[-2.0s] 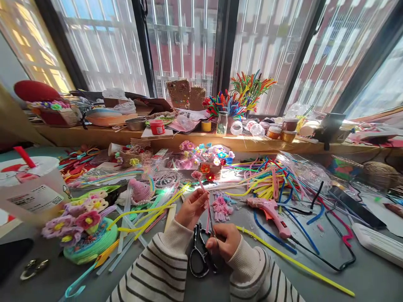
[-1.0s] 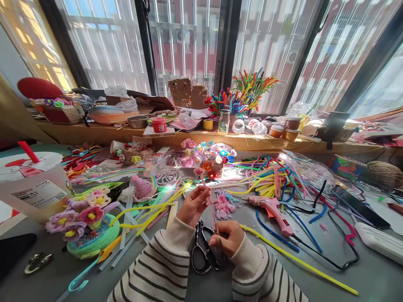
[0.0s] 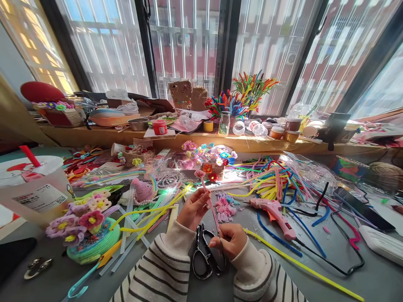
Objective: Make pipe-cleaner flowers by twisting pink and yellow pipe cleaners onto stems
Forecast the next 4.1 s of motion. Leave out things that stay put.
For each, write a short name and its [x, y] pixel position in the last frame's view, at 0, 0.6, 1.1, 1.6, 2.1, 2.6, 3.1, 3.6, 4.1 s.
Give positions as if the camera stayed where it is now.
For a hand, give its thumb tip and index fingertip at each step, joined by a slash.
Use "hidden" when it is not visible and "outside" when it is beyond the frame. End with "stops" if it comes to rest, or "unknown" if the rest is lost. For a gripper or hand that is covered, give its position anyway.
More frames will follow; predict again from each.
pink pipe-cleaner flower with stem: [205, 190] [204, 190] [205, 187] [218, 192] [219, 184] [231, 197] [225, 190] stops
small thin metal scissors: [219, 232] [218, 233] [224, 220] [237, 215] [230, 215] [224, 221] stops
left hand: [209, 195]/[209, 192] [207, 196]/[207, 191] [208, 194]/[208, 191] [224, 210]/[224, 211] [220, 204]/[219, 207] [224, 208]/[219, 217] [225, 207]/[221, 215] [226, 210]/[220, 221] [222, 206]/[218, 217]
right hand: [206, 240]/[225, 247] [203, 242]/[225, 246] [216, 228]/[218, 241] [222, 217]/[221, 224] [223, 217]/[219, 232] [218, 228]/[215, 238] [213, 225]/[225, 237] [214, 226]/[220, 236] [212, 225]/[225, 238]

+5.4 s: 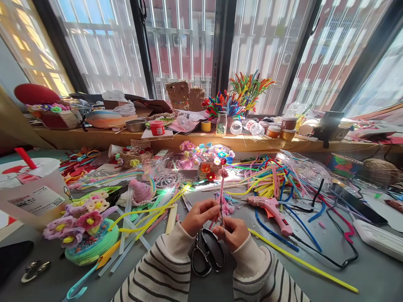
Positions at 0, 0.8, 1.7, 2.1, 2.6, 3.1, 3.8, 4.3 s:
pink pipe-cleaner flower with stem: [222, 193] [221, 194] [221, 202] [222, 205] [220, 203] [222, 207] [218, 206] [217, 208]
left hand: [222, 208]/[217, 218] [221, 209]/[215, 218] [224, 213]/[218, 220] [223, 215]/[215, 223] [221, 212]/[215, 221] [223, 217]/[216, 225] [222, 208]/[217, 218] [223, 212]/[216, 220]
right hand: [211, 226]/[222, 239] [213, 228]/[224, 239] [217, 224]/[219, 240] [220, 228]/[219, 246] [217, 228]/[226, 241] [223, 226]/[224, 241] [213, 227]/[226, 239] [214, 228]/[226, 239]

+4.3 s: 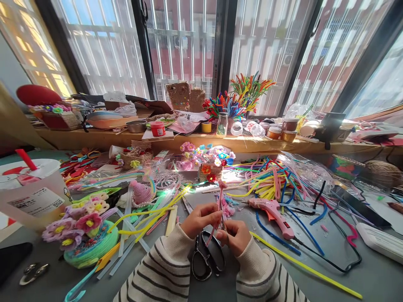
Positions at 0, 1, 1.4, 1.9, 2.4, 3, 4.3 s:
pink pipe-cleaner flower with stem: [218, 211] [223, 221] [221, 213] [218, 214] [219, 219] stops
left hand: [224, 214]/[217, 222] [228, 224]/[221, 231] [224, 216]/[217, 226] stops
right hand: [215, 230]/[227, 242] [222, 223]/[224, 240] [223, 229]/[219, 244] [214, 230]/[227, 239] stops

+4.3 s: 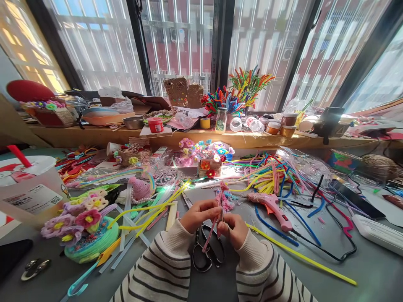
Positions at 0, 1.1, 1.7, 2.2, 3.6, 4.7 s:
pink pipe-cleaner flower with stem: [217, 215] [214, 215] [215, 214] [215, 215] [215, 215] [193, 189]
left hand: [222, 209]/[217, 218] [221, 206]/[213, 217] [222, 207]/[214, 218] [220, 206]/[215, 217] [220, 206]/[215, 217] [205, 190]/[209, 187]
right hand: [216, 224]/[220, 237] [214, 227]/[219, 239] [212, 227]/[223, 235] [212, 223]/[227, 234] [215, 220]/[221, 236] [213, 216]/[218, 224]

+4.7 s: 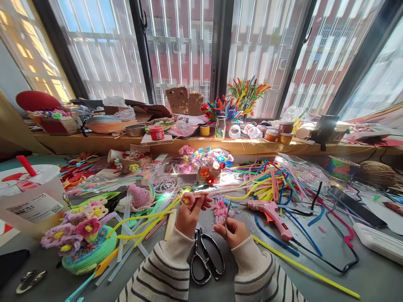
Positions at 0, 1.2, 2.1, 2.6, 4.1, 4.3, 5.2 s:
pink pipe-cleaner flower with stem: [193, 197] [207, 208] [207, 217] [207, 215] [204, 225] [202, 228] [205, 231]
small thin metal scissors: [227, 218] [222, 212] [216, 221] stops
left hand: [205, 198]/[209, 195] [211, 204]/[208, 201] [215, 207]/[207, 206] [213, 204]/[209, 208] [212, 207]/[208, 210] [213, 210]/[208, 213] [215, 209]/[211, 216]
right hand: [213, 225]/[218, 233] [212, 215]/[215, 223] [205, 228]/[218, 236] [205, 225]/[220, 235] [206, 227]/[221, 238] [212, 226]/[216, 241] [210, 228]/[217, 241]

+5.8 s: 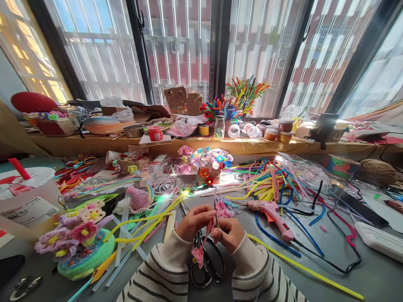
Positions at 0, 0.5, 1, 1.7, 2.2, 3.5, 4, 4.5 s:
pink pipe-cleaner flower with stem: [205, 237] [203, 241] [204, 242] [203, 241] [203, 241] [204, 247] [206, 245] [203, 248]
small thin metal scissors: [217, 221] [216, 219] [218, 218] [219, 215] [220, 213] [220, 214] stops
left hand: [215, 213]/[211, 220] [215, 214]/[211, 222] [215, 216]/[212, 224] [215, 214]/[211, 221] [216, 216]/[211, 223] [217, 220]/[212, 227] [216, 217]/[214, 228] [217, 217]/[215, 230]
right hand: [210, 230]/[218, 243] [212, 229]/[214, 246] [217, 227]/[216, 245] [212, 224]/[222, 239] [214, 221]/[221, 238] [215, 222]/[220, 238] stops

